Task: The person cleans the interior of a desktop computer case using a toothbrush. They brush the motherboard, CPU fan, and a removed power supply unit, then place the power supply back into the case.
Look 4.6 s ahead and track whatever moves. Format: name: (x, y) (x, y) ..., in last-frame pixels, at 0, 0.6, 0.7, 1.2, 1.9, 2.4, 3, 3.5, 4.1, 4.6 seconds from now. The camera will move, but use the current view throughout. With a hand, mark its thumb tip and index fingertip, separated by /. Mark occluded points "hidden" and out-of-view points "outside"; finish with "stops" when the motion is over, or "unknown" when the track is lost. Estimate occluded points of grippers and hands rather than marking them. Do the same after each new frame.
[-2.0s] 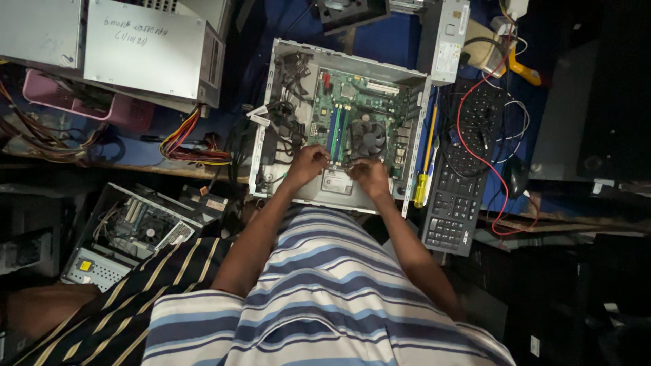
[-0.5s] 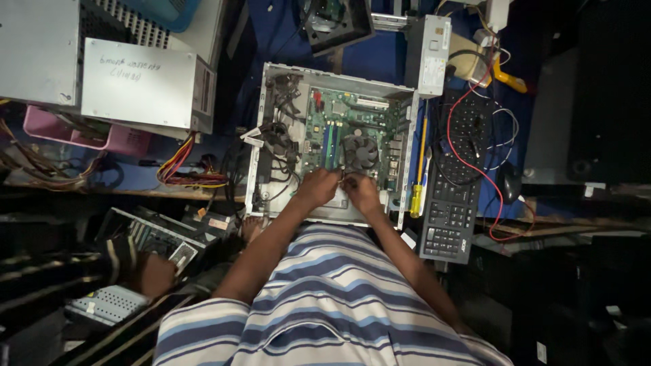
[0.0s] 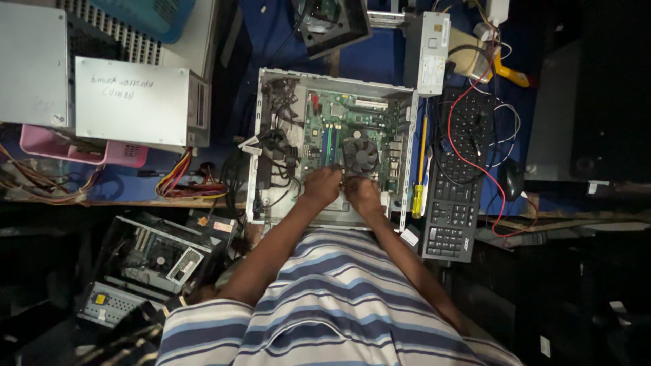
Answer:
left hand: (337, 182)/(337, 177) (336, 185)/(336, 182) (336, 186)/(335, 183) (338, 185)/(335, 176) (336, 184)/(334, 177) (333, 186)/(332, 182) (337, 187)/(333, 179) (335, 188)/(335, 188) (332, 180)/(332, 187) (340, 194)/(350, 191)
right hand: (347, 187)/(345, 183) (349, 188)/(348, 184) (348, 190)/(348, 186) (353, 192)/(350, 189) (346, 188)/(346, 191) (348, 189)/(346, 190) (351, 193)/(351, 191) outside/(330, 357) (371, 343)/(372, 335) (346, 197)/(335, 185)

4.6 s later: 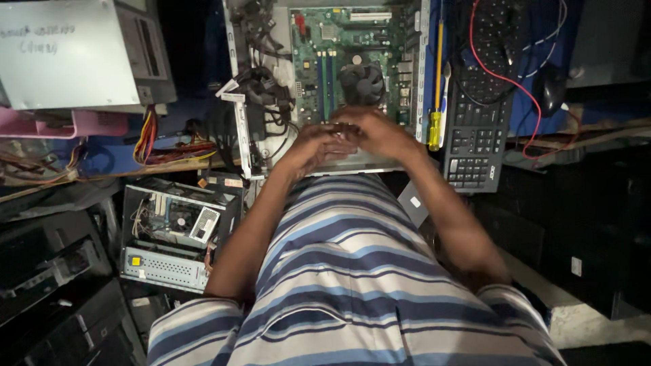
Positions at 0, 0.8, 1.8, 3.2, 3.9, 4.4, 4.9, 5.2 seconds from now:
left hand: (337, 135)/(349, 130) (282, 130)/(278, 111) (240, 123)/(229, 110) (241, 124)/(229, 110) (240, 124)/(228, 109) (245, 123)/(231, 104) (246, 128)/(231, 101) (247, 125)/(234, 96)
right hand: (344, 138)/(328, 125) (354, 130)/(352, 126) (347, 127)/(343, 123) (352, 128)/(343, 120) (352, 128)/(344, 120) (373, 132)/(369, 122) (414, 121)/(422, 92) (416, 120)/(425, 90)

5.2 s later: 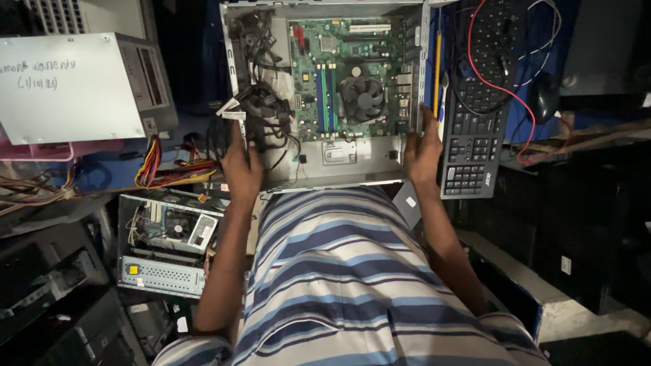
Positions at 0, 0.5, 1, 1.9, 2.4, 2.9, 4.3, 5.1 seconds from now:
black plastic fan shroud: hidden hidden hidden hidden hidden hidden (368, 47) (323, 121)
left hand: (249, 144)/(236, 117) (248, 141)/(235, 116) (247, 142)/(234, 116) (248, 143)/(234, 117) (248, 143)/(233, 118) (245, 144)/(230, 118) (269, 148)/(250, 126) (300, 147)/(300, 145)
right hand: (417, 135)/(426, 106) (416, 132)/(425, 105) (414, 130)/(424, 104) (413, 130)/(423, 105) (412, 63)/(416, 57) outside (416, 89)/(419, 83) (446, 112)/(450, 109)

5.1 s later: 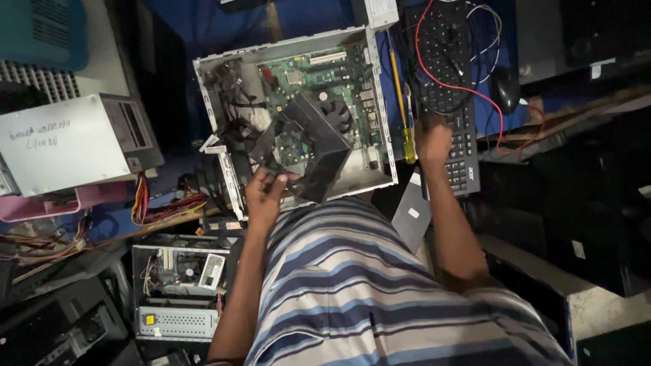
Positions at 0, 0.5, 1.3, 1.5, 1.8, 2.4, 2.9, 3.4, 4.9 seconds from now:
black plastic fan shroud: (302, 148) (295, 148) (326, 146) (304, 143) (261, 96) (298, 119) (284, 106) (267, 96) (251, 79)
white and blue toothbrush: (415, 110) (411, 107) (393, 125) (376, 122) (353, 160) (333, 151) (326, 137) (343, 124) (354, 173)
left hand: (284, 175)/(284, 173) (279, 177)/(279, 172) (286, 182)/(285, 153) (261, 146)/(263, 149) (229, 122)/(226, 113) (260, 154)/(249, 158) (240, 135)/(253, 146) (235, 130)/(241, 129) (184, 104)/(197, 124)
right hand: (421, 121)/(424, 118) (409, 122)/(419, 121) (367, 149)/(369, 138) (379, 135)/(371, 141) (366, 174)/(356, 166) (359, 156)/(355, 158) (348, 152)/(342, 149) (352, 158)/(345, 158) (369, 179)/(367, 169)

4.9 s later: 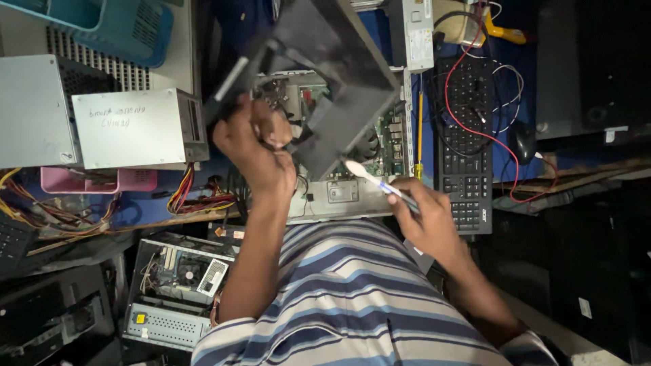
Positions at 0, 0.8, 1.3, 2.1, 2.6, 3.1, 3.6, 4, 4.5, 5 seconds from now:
black plastic fan shroud: (308, 86) (320, 101) (319, 127) (319, 119) (316, 106) (312, 98) (296, 107) (292, 109) (300, 108) (311, 132)
white and blue toothbrush: (382, 185) (394, 126) (454, 130) (396, 130) (366, 148) (341, 176) (388, 133) (367, 152) (368, 148) (404, 104)
left hand: (247, 100)/(254, 119) (278, 111)/(276, 118) (282, 119)/(287, 119) (285, 136)/(270, 111) (285, 141)/(268, 104) (283, 141)/(258, 97) (249, 139)/(242, 97) (232, 132)/(238, 95) (251, 126)/(249, 92) (274, 122)/(274, 89)
right hand: (394, 193)/(394, 184) (418, 139)/(420, 127) (437, 144)/(446, 139) (395, 152)/(386, 160) (383, 172)/(379, 147) (368, 196)/(360, 179) (396, 168)/(388, 156) (394, 157)/(388, 147) (396, 159)/(389, 151) (438, 121)/(436, 107)

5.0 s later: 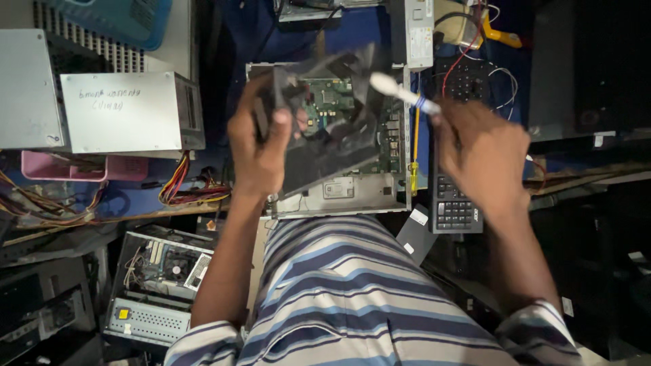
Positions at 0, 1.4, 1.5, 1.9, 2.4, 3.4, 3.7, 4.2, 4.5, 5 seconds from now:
black plastic fan shroud: (320, 120) (336, 131) (329, 139) (322, 139) (343, 123) (367, 141) (364, 140) (369, 140) stops
white and blue toothbrush: (413, 99) (429, 101) (467, 83) (440, 135) (437, 134) (430, 132) (430, 132) hidden hidden hidden
left hand: (285, 106)/(285, 74) (293, 114)/(300, 92) (282, 120)/(293, 104) (269, 127)/(290, 125) (335, 162)/(299, 144) (343, 140)/(331, 122) (342, 138)/(333, 130) (344, 135)/(338, 126) (344, 129)/(339, 119) (348, 127)/(345, 117)
right hand: (446, 118)/(444, 104) (453, 121)/(453, 121) (467, 116)/(468, 117) (436, 158)/(442, 152) (415, 132)/(426, 119) (382, 142)/(408, 115) (379, 136)/(407, 104) (379, 140)/(412, 110) (378, 144)/(412, 120) (378, 150)/(415, 129)

